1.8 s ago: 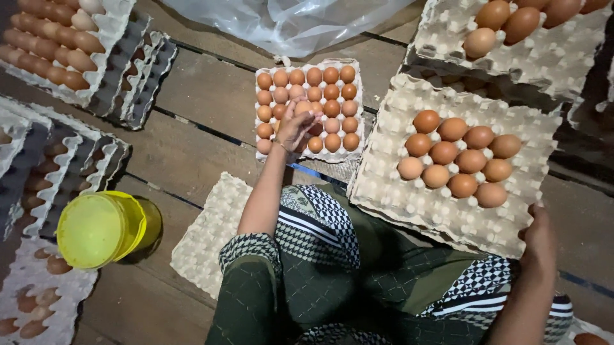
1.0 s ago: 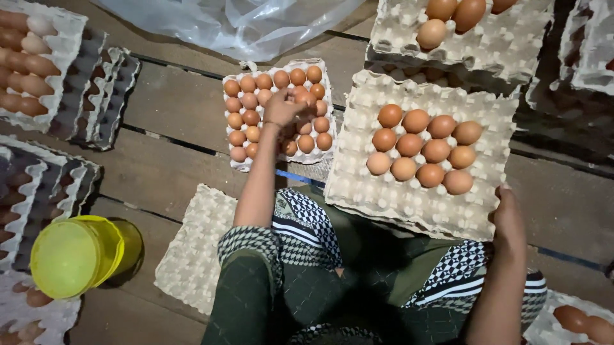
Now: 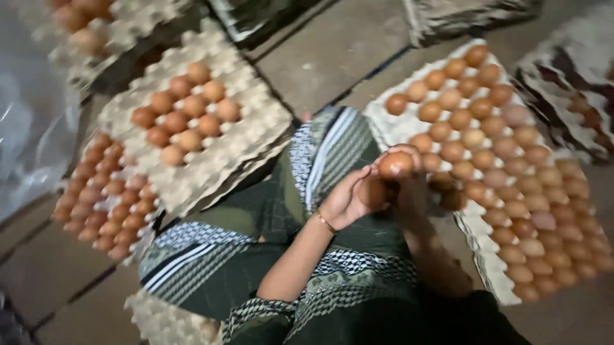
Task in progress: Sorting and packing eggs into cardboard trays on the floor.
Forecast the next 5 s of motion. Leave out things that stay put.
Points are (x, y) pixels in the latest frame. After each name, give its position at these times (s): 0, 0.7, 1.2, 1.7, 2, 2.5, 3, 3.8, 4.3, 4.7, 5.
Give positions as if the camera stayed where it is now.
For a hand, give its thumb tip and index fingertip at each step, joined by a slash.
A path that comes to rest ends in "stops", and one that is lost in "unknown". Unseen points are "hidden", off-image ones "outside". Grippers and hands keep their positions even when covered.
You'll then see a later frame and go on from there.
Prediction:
dark brown egg: (395, 166) (509, 162) (452, 140) (359, 125) (351, 140) (346, 147) (353, 152) (401, 152) (477, 163) (499, 156) (503, 174)
small tan egg: (374, 192) (421, 119) (418, 113) (414, 124) (414, 124) (414, 124) (414, 124) hidden hidden hidden hidden
pale cardboard egg tray: hidden hidden hidden hidden outside outside (524, 5) (480, 150) stops
left hand: (370, 166)/(384, 159) (417, 131)/(420, 109) (418, 120)/(417, 102) (351, 109)/(357, 107) (341, 128)/(348, 124) (336, 139)/(344, 135) (336, 213)/(341, 201) (402, 167)/(396, 130) (473, 180)/(473, 145) (486, 170)/(496, 144) (430, 155)/(436, 118)
right hand: (397, 161)/(394, 150) (532, 160)/(520, 151) (433, 147)/(437, 133) outside outside outside (448, 52)/(437, 47) (439, 219)/(421, 212) (439, 214)/(416, 210) (445, 215)/(420, 214) (394, 222)/(389, 213)

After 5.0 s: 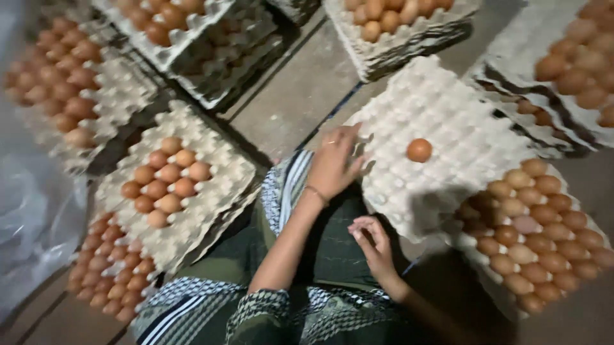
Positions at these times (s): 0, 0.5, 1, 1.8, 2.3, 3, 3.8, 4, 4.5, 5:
pinkish tan egg: hidden hidden (115, 269) (115, 269) (103, 273) (135, 272) (193, 269) (232, 271) (363, 217) (427, 163)
light brown egg: hidden hidden (109, 249) (109, 249) (109, 249) (140, 243) (194, 233) (238, 234) (374, 186) (467, 164)
left hand: (364, 161)/(359, 128) (154, 244)/(135, 240) (132, 286)/(128, 283) (142, 265)/(126, 265) (104, 272)/(108, 271) outside (190, 239)/(199, 225) (233, 235)/(241, 231) (361, 187)/(366, 190) (431, 176)/(423, 151)
right hand: (357, 230)/(354, 222) (261, 189)/(260, 186) (248, 123)/(256, 130) (251, 133)/(266, 140) (254, 132)/(268, 139) (260, 131)/(267, 139) (211, 247)/(198, 205) (248, 240)/(238, 217) (372, 195)/(389, 167) (444, 173)/(478, 155)

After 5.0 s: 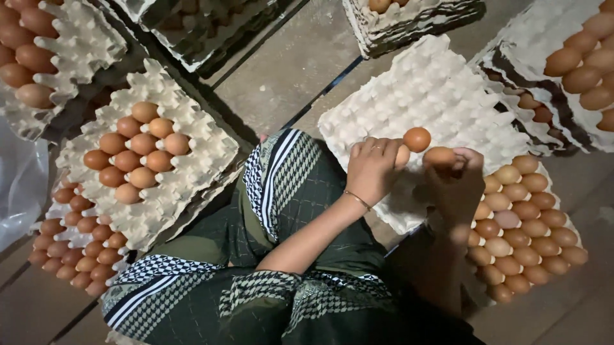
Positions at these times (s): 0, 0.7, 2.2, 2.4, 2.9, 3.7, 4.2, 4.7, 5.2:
pinkish tan egg: (401, 154) (399, 152) hidden hidden hidden hidden hidden hidden (370, 171)
light brown egg: (439, 159) (438, 156) (363, 178) (382, 174) hidden hidden hidden hidden (350, 184)
orange-brown egg: (99, 267) (99, 267) (99, 267) (99, 267) (99, 267) (111, 242) (118, 228) (87, 250) (110, 241)
reddish brown egg: (78, 247) (78, 247) (78, 247) (78, 247) (78, 247) (78, 247) (90, 245) (55, 257) (116, 242)
left hand: (403, 167)/(399, 141) (400, 165)/(400, 138) (259, 198)/(249, 182) (217, 209)/(206, 197) (130, 255)/(113, 247) (111, 298)/(116, 292) (110, 235)/(104, 240) (79, 244)/(75, 251) (115, 229)/(127, 217)
right hand: (416, 165)/(451, 151) (427, 165)/(450, 145) (359, 179)/(373, 162) (382, 175)/(396, 161) (368, 161)/(372, 150) (116, 257)/(111, 256) (120, 233)/(122, 215) (97, 223)/(93, 234) (140, 217)/(133, 211)

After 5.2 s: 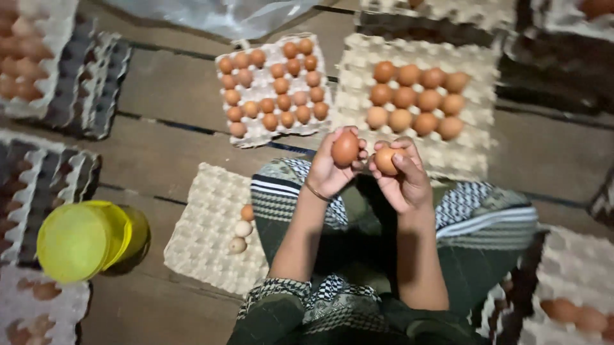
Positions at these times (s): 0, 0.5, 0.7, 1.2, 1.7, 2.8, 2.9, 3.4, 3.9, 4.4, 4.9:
orange-brown egg: (389, 160) (567, 251) outside outside outside stops
reddish brown egg: (345, 148) (490, 211) (535, 240) (565, 265) (576, 273) (599, 291) (590, 288) (577, 283) stops
left hand: (337, 130)/(353, 130) (486, 188)/(493, 191) (517, 228)/(528, 219) (544, 255)/(562, 251) (557, 263)/(563, 259) (419, 171)/(422, 162) (400, 165)/(403, 156) (262, 116)/(262, 110) (319, 113)/(315, 105) (306, 97)/(297, 87) (259, 75)/(251, 56)
right hand: (398, 156)/(395, 144) (564, 263)/(578, 236) outside outside outside (590, 294)/(613, 290) (583, 292)/(599, 285) (542, 223)/(558, 214) (455, 147)/(464, 129) (454, 146)/(464, 129) (447, 145)/(458, 128)

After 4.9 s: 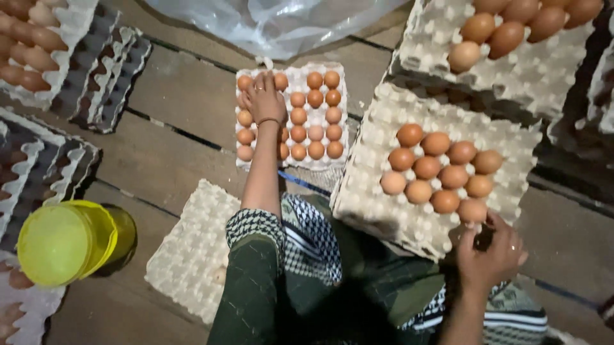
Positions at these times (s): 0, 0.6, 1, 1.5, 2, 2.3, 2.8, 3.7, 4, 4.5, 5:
light brown egg: (279, 81) (280, 69) (380, 154) (476, 221) (479, 240) (508, 252) outside outside outside stops
left hand: (276, 93)/(271, 72) (288, 82)/(271, 60) (394, 157)/(388, 134) (473, 213)/(482, 198) (468, 209)/(490, 204) (466, 220)/(470, 215) (448, 201)/(454, 204) (462, 215)/(467, 212) (461, 215)/(466, 212) (462, 218)/(468, 214) (436, 216)/(443, 212)
right hand: (473, 226)/(490, 212) (477, 225)/(494, 211) (481, 217)/(500, 207) (474, 247)/(497, 232) (468, 248)/(495, 229) (532, 266)/(515, 233) outside outside outside outside outside

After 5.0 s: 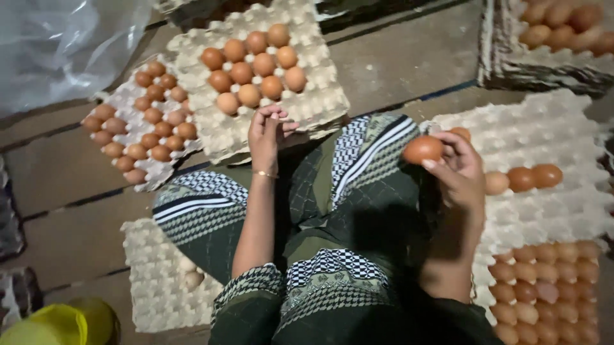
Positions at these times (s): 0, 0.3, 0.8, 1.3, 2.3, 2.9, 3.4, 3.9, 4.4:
reddish brown egg: (423, 150) (306, 112) (279, 108) (288, 113) stops
orange-tan egg: (160, 152) (160, 152) (160, 152) (160, 152) (160, 152) (160, 152) (148, 137) (147, 128) (260, 118)
left hand: (271, 115)/(276, 110) (204, 131)/(203, 124) (212, 139)/(209, 131) (221, 134)/(217, 129) (162, 153)/(154, 143) (197, 144)/(191, 139) (170, 144)/(170, 137) (187, 142)/(173, 119) (284, 125)/(269, 109)
right hand: (421, 161)/(437, 134) (305, 127)/(315, 99) (279, 120)/(279, 103) (283, 124)/(289, 101) (287, 122)/(291, 104) (289, 122)/(292, 103) (291, 122)/(293, 103) (290, 119)/(294, 101) (284, 119)/(289, 102)

